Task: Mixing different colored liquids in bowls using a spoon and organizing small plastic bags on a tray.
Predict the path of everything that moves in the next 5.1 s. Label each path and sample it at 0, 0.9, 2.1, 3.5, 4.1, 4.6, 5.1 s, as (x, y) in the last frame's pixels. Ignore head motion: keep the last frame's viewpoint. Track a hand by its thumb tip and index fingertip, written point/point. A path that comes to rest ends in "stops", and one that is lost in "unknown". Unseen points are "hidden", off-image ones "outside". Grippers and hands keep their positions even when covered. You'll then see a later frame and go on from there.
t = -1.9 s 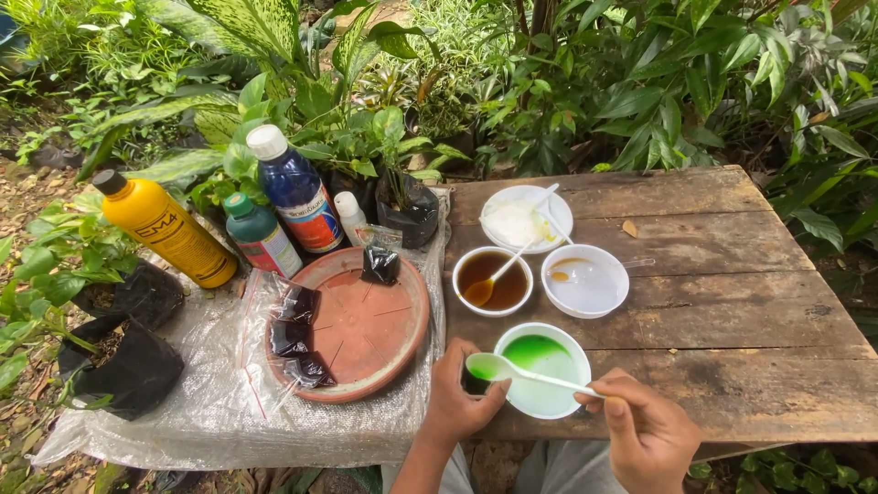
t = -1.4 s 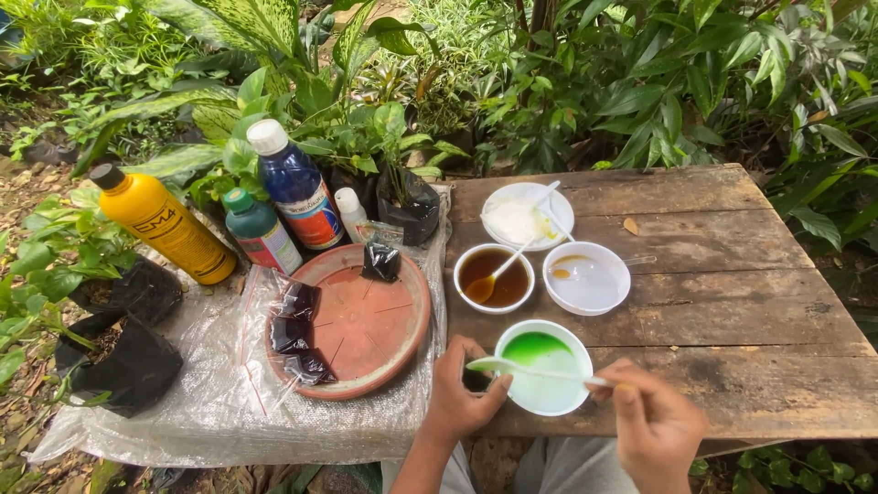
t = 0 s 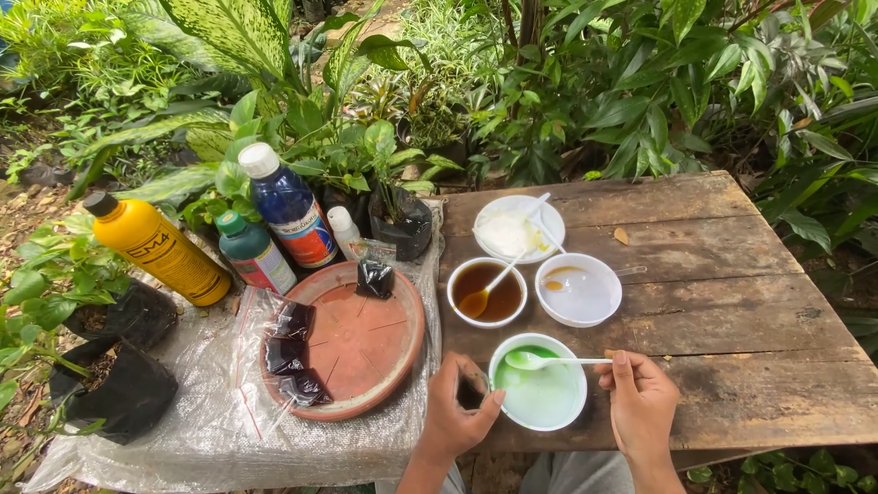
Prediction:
white plastic spoon: (554, 361) (539, 381) (517, 415) (569, 360) (556, 364) (562, 360) (564, 362)
right hand: (619, 354)/(606, 355) (625, 397)/(612, 385) (592, 454)/(567, 432) (649, 356)/(631, 358) (619, 357)/(608, 362) (628, 357)/(616, 358) (632, 360)/(619, 362)

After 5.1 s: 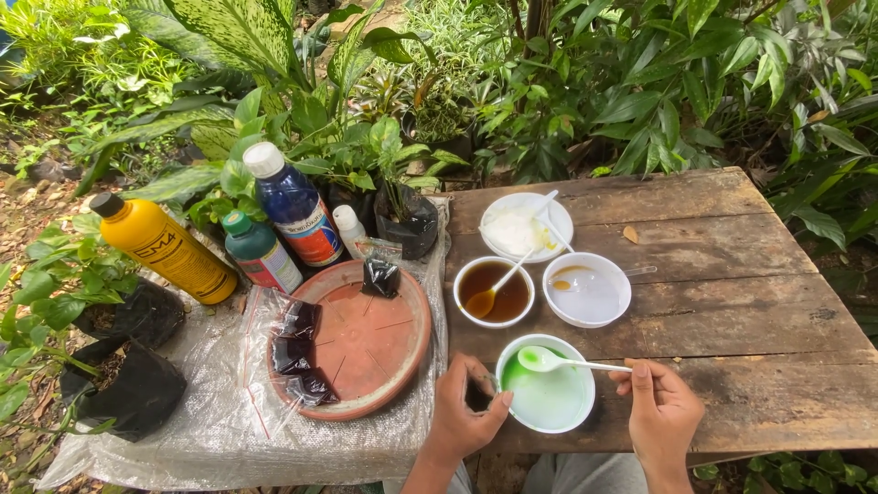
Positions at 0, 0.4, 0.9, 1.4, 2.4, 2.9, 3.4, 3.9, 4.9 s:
white plastic spoon: (569, 362) (569, 363) (568, 365) (564, 370) (553, 354) (566, 363) (572, 366) (569, 362) (565, 367)
right hand: (639, 361)/(626, 362) (640, 362)/(626, 362) (639, 363)/(624, 364) (648, 382)/(635, 377) (635, 351)/(620, 347) (630, 350)/(614, 351) (636, 352)/(622, 354) (635, 354)/(618, 356) (629, 357)/(615, 361)

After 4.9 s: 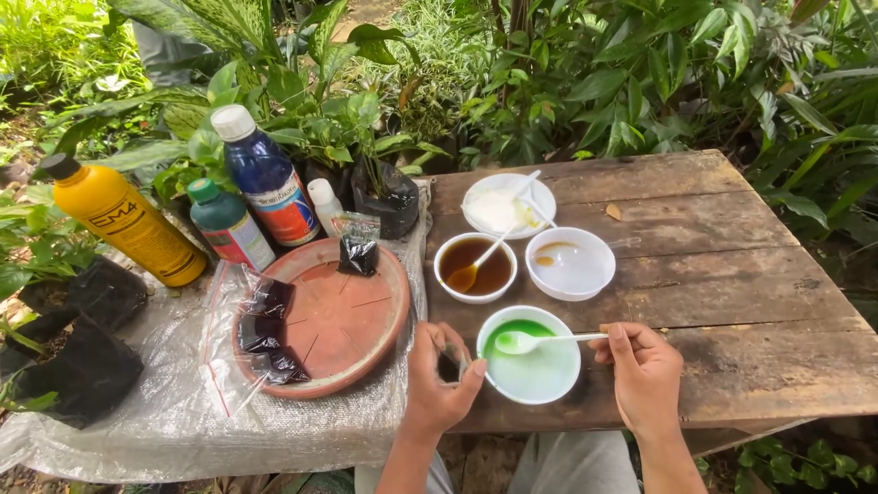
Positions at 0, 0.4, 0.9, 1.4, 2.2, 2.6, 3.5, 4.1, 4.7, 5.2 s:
white plastic spoon: (549, 340) (542, 339) (549, 341) (548, 339) (548, 342) (547, 336) (520, 350) (508, 354) (562, 343) (557, 337)
right hand: (614, 326)/(600, 332) (602, 333)/(595, 338) (611, 335)/(607, 338) (611, 333)/(605, 336) (607, 333)/(604, 342) (608, 330)/(604, 339) (592, 366)/(595, 354) (591, 356)/(592, 345) (623, 317)/(617, 327) (616, 318)/(616, 329)

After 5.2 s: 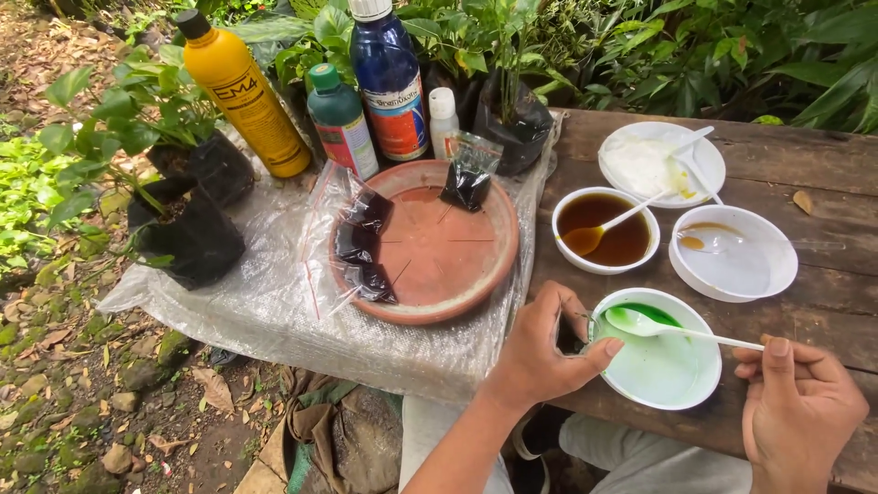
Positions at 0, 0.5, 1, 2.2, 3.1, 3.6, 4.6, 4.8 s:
white plastic spoon: (678, 332) (684, 331) (661, 339) (669, 338) (676, 328) (681, 334) (616, 390) (624, 375)
right hand: (773, 334)/(766, 346) (792, 341)/(774, 344) (774, 375)/(771, 360) (771, 340)/(749, 350) (778, 341)/(756, 348) (803, 360)/(779, 357) (646, 485)/(650, 462) (699, 446)/(671, 425)

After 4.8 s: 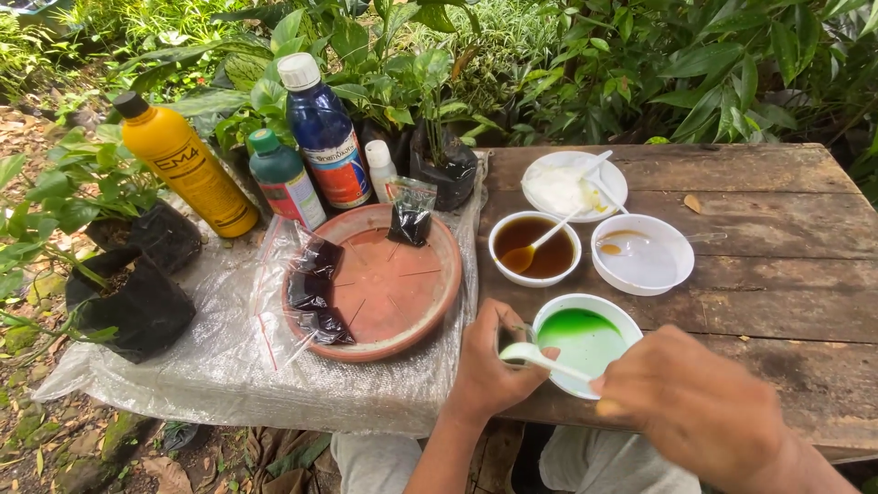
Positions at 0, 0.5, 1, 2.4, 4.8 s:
white plastic spoon: (550, 365) (621, 336) (604, 331) (614, 324) hidden
right hand: (614, 413)/(594, 401) (703, 316)/(690, 322) (678, 317)/(669, 335) (697, 320)/(684, 325) unknown

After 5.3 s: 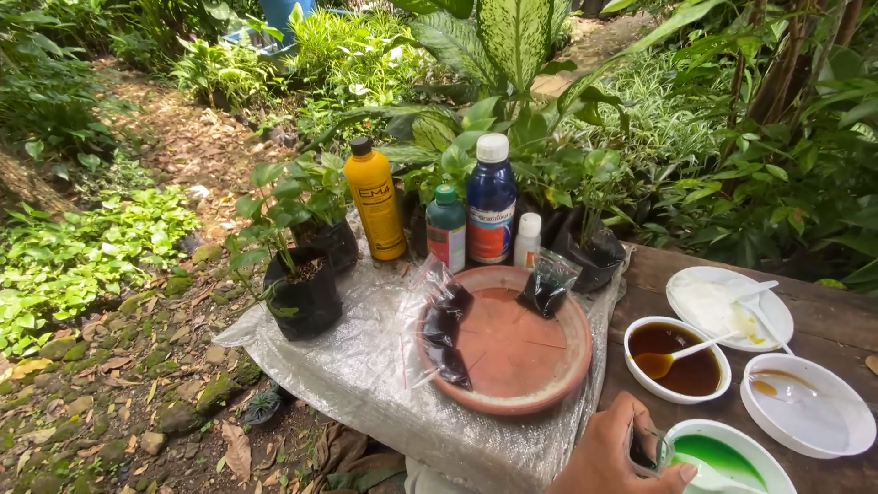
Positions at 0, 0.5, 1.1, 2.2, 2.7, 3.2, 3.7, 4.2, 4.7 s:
white plastic spoon: hidden (762, 490) (760, 485) hidden outside (749, 483) (756, 475) (750, 488) (767, 474)

